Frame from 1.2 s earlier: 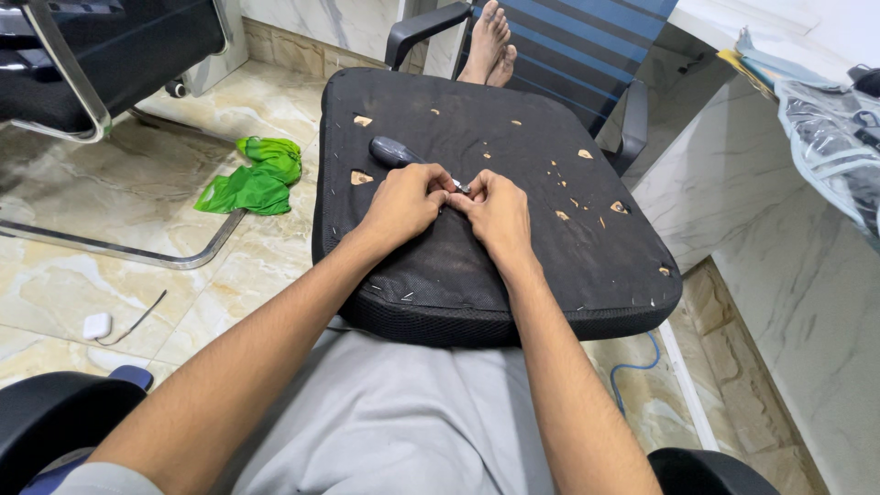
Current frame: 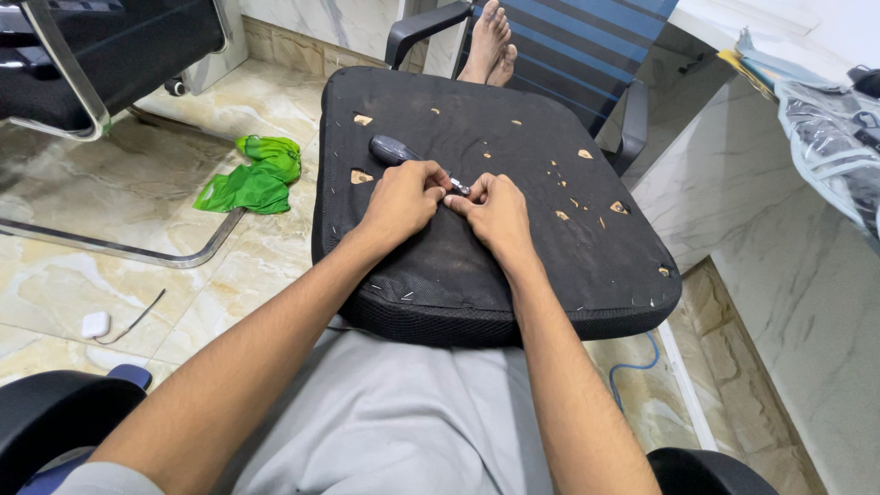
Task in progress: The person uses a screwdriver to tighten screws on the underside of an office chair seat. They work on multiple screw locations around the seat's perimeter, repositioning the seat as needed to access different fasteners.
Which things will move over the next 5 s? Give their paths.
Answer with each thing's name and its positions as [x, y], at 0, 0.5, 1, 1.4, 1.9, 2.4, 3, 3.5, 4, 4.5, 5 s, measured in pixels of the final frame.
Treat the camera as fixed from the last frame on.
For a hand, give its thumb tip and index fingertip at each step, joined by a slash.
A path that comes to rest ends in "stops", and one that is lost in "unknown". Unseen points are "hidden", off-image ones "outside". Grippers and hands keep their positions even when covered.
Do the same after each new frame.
black-handled screwdriver: [417, 164] [417, 164] [417, 164] [417, 164] [417, 164] [417, 164] [417, 164] [417, 164] [418, 162] [497, 121] [571, 120]
left hand: [441, 190]/[445, 186] [440, 190]/[444, 185] [441, 189]/[444, 186] [440, 190]/[444, 185] [441, 190]/[445, 187] [442, 189]/[444, 187] [441, 189]/[444, 187] [443, 190]/[446, 187] [444, 185]/[449, 183] [426, 175]/[444, 168] [422, 178]/[451, 168]
right hand: [452, 204]/[473, 204] [449, 203]/[465, 195] [448, 203]/[471, 203] [449, 203]/[465, 197] [450, 202]/[470, 203] [449, 204]/[467, 199] [448, 201]/[474, 202] [453, 205]/[466, 191] [475, 194]/[469, 171] [502, 170]/[494, 172] [519, 148]/[515, 141]

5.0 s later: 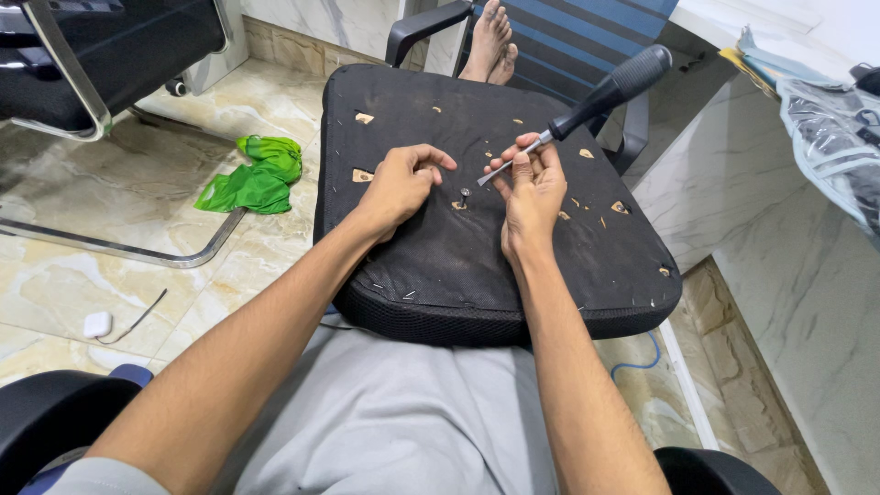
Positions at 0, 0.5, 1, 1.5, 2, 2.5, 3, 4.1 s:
black-handled screwdriver: [572, 120] [554, 113] [535, 111] [526, 101] [487, 89] [496, 91] [480, 90] [481, 95]
left hand: [423, 178]/[451, 168] [448, 185]/[464, 174] [457, 193]/[467, 182] [476, 184]/[472, 181] [468, 176]/[470, 166] [472, 176]/[474, 169] stops
right hand: [520, 147]/[516, 140] [509, 147]/[503, 138] [497, 146]/[493, 137] [487, 143]/[485, 142] [467, 138]/[466, 138] [470, 142]/[469, 135] [469, 147]/[466, 135] [469, 146]/[464, 139]

